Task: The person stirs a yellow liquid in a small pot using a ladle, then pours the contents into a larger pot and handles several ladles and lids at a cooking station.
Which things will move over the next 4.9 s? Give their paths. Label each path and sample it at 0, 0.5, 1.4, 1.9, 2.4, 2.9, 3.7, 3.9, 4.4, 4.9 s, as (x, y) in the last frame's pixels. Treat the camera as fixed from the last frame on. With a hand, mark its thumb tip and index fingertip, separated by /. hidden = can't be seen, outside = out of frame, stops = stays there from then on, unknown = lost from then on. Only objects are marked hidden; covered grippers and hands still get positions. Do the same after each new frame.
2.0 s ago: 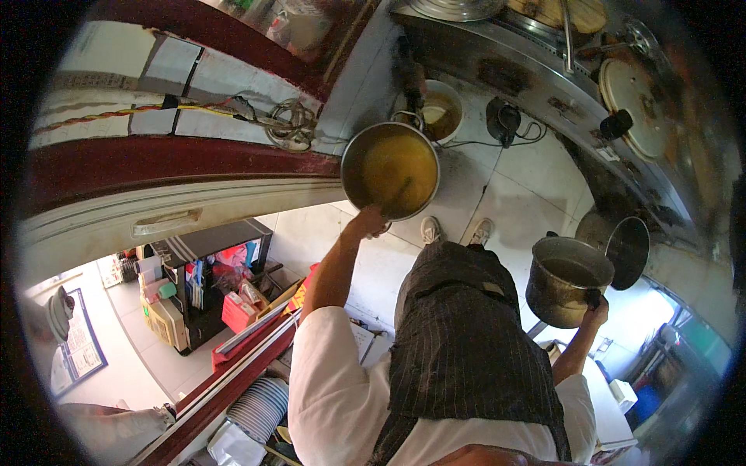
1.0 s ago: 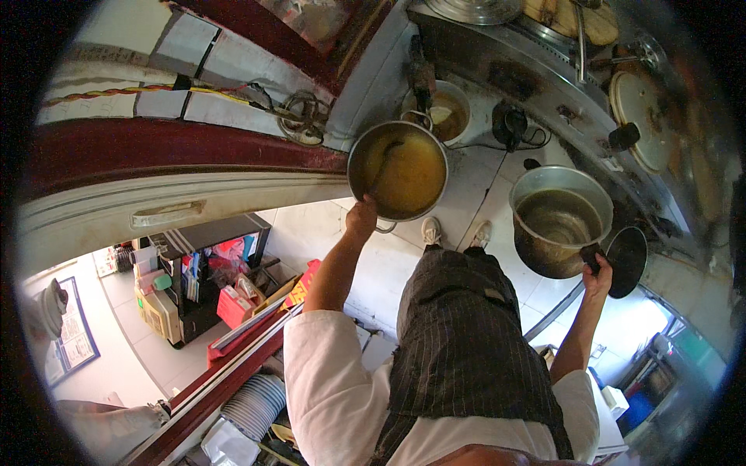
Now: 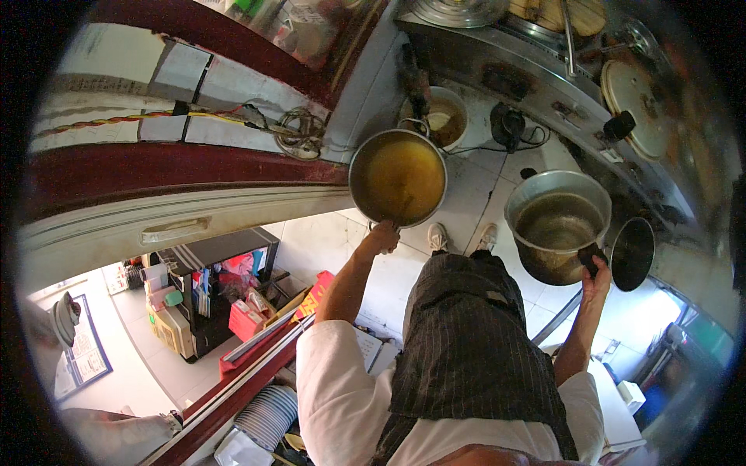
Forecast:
long-handled dark ladle: (404, 203) (388, 212) (399, 185) (398, 212) (382, 218) (362, 228) (480, 237) (490, 248) (501, 266) (512, 278)
pressure cooker pot with black handles: (557, 225) (550, 208) (543, 219) (546, 224) (539, 220) (531, 203) (528, 209) (528, 212) (532, 220) (535, 226)
left hand: (395, 239)/(396, 236) (391, 244)/(386, 241) (389, 228)/(385, 228) (404, 239)/(399, 226) (391, 280)/(381, 265) (373, 307)/(365, 292) (422, 304)/(429, 279) (439, 304)/(448, 280) (438, 321)/(455, 295) (439, 326)/(463, 301)
right hand: (594, 259)/(596, 252) (596, 261)/(600, 249) (591, 254)/(598, 244) (592, 261)/(597, 254) (590, 253)/(595, 244) (591, 246)/(598, 231) (596, 253)/(605, 234) (597, 257)/(605, 238) (601, 269)/(611, 244) (604, 269)/(613, 248)

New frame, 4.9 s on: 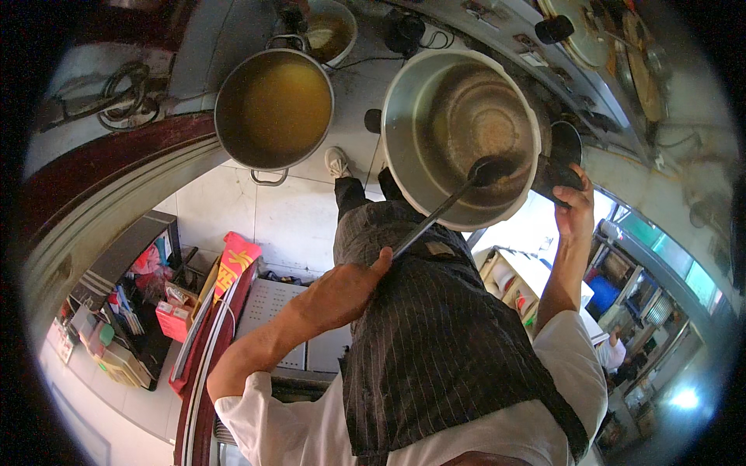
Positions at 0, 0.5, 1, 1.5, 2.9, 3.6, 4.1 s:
long-handled dark ladle: (444, 209) (443, 207) (416, 174) (248, 174) (335, 80) (343, 78) (316, 86)
pressure cooker pot with black handles: (462, 139) (456, 139) (451, 113) (433, 73) (339, 39) (211, 85) (184, 101)
left hand: (363, 288)/(386, 250) (358, 274)/(381, 239) (331, 278)/(338, 242) (276, 283)/(258, 264) (326, 179)/(319, 165) (366, 170)/(349, 153) (346, 177)/(332, 161)
right hand: (560, 189)/(567, 164) (557, 185)/(561, 158) (553, 161)/(557, 139) (549, 117)/(557, 91) (446, 25)/outside (262, 121)/(261, 83) (229, 143)/(227, 105)

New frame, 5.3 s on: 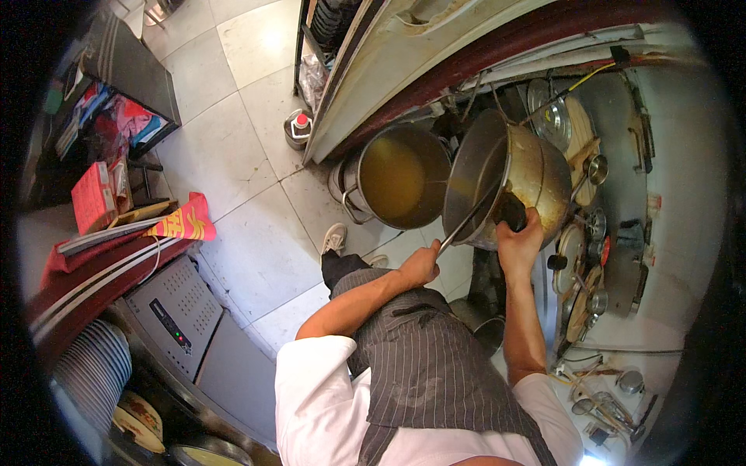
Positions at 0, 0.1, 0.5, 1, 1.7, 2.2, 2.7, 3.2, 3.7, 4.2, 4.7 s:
long-handled dark ladle: (472, 214) (473, 213) (463, 207) (443, 193) (408, 193) (422, 183) (413, 182) (388, 189) (390, 190) (381, 197) (398, 174)
pressure cooker pot with black handles: (506, 179) (506, 178) (501, 169) (489, 155) (491, 156) (490, 157) (490, 156) (492, 158) (500, 163) (505, 192) (494, 277)
left hand: (436, 266)/(435, 250) (436, 265)/(436, 249) (431, 254)/(433, 238) (420, 233)/(412, 220) (343, 243)/(361, 217) (365, 227)/(382, 201) (348, 231)/(369, 205) (322, 238)/(343, 213) (318, 235)/(338, 211) (322, 256)/(330, 232) (370, 200)/(361, 193)
right hand: (506, 221)/(514, 217) (507, 220)/(514, 217) (496, 213)/(504, 207) (488, 206)/(498, 199) (491, 206)/(500, 197) (495, 206)/(503, 197) (495, 205)/(504, 195) (502, 210)/(511, 200) (514, 208)/(525, 200) (548, 222)/(555, 223) (520, 308)/(520, 307)

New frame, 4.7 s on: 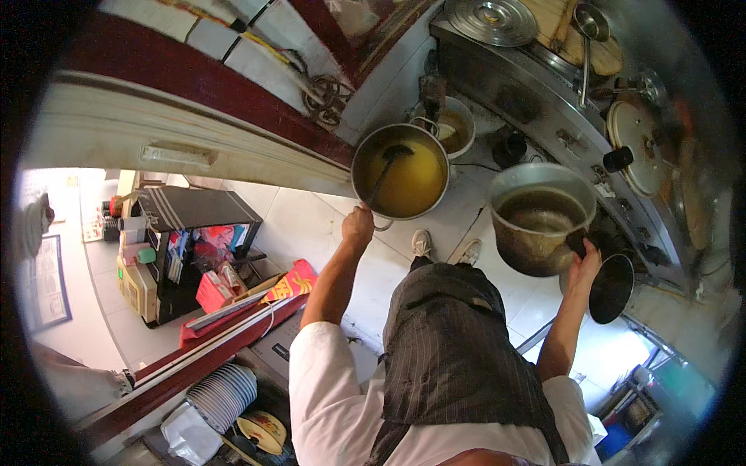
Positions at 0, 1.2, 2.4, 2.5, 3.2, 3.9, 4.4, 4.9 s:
long-handled dark ladle: (382, 177) (374, 181) (387, 174) (381, 178) (397, 208) (407, 176) (404, 184) (406, 193)
pressure cooker pot with black handles: (542, 218) (527, 316) (537, 318) stops
left hand: (368, 211)/(363, 208) (362, 224)/(362, 222) (368, 212)/(366, 211) (369, 220)/(367, 216) (384, 228)/(384, 223) (384, 207)/(386, 203) (382, 214)/(381, 211) (382, 219)/(377, 220)
right hand: (585, 242)/(593, 240) (541, 348)/(544, 346) (539, 345)/(540, 342) (538, 346)/(539, 343) (536, 347)/(539, 343) (540, 341)/(539, 337) (545, 344)/(543, 340) (538, 344)/(540, 341)

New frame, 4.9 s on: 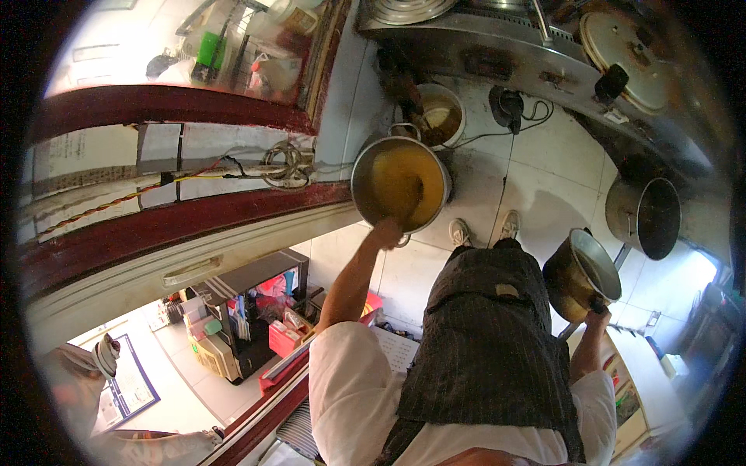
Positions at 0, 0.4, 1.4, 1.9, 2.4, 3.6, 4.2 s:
long-handled dark ladle: (410, 204) (388, 212) (385, 206) (409, 215) (387, 236) (407, 213) hidden
pressure cooker pot with black handles: (582, 276) (578, 275) (580, 268) (582, 267) (582, 252) (635, 295) (655, 332)
left hand: (396, 237)/(393, 239) (387, 242)/(385, 238) (391, 230)/(386, 226) (417, 247)/(411, 238) (411, 293)/(397, 280) (403, 236)/(402, 233) (524, 204)/(522, 199)
right hand: (593, 305)/(595, 300) (592, 309)/(593, 302) (601, 293)/(599, 289) (608, 281)/(606, 277) (605, 270)/(606, 264) (605, 314)/(603, 313) (604, 328)/(602, 328)

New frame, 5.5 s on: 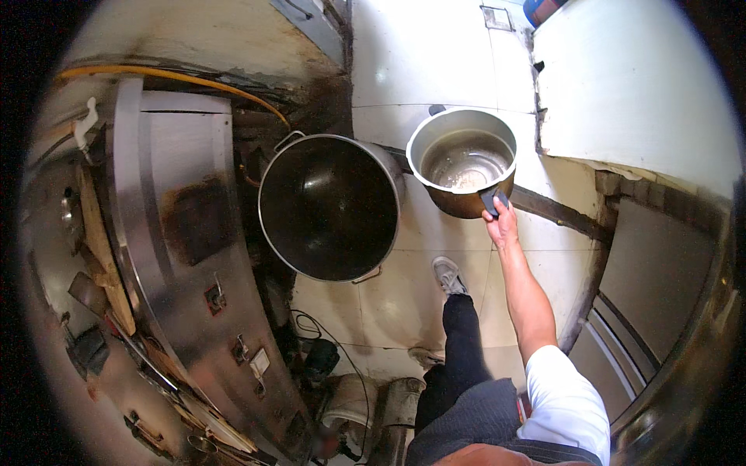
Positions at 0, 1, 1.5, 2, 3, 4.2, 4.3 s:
pressure cooker pot with black handles: (462, 161) (478, 190) (443, 234) stops
large long-handled steel dipper: (103, 312) (103, 312) (103, 312) (107, 316) (94, 391) (83, 344) (82, 342)
large round wooden lid: (103, 250) (103, 250) (103, 250) (104, 264) (144, 295) (146, 313) (146, 311)
short-handled wide steel scoop: (70, 212) (70, 212) (70, 212) (70, 212) (84, 271) (103, 281) (101, 282)
small cleaver with yellow handle: hidden hidden hidden (89, 324) (112, 362) (114, 358) (116, 356)
left hand: (370, 385)/(369, 383) (379, 426)/(380, 425) (225, 427)/(220, 425) (188, 366)/(188, 364) (177, 413)/(180, 414) (175, 367)/(178, 376) (177, 367)/(178, 377)
right hand: (498, 199)/(500, 197) (490, 253)/(490, 253) (356, 283)/(359, 281) (110, 285)/(104, 273) (179, 356)/(165, 331) (126, 287)/(115, 265) (131, 297)/(123, 275)

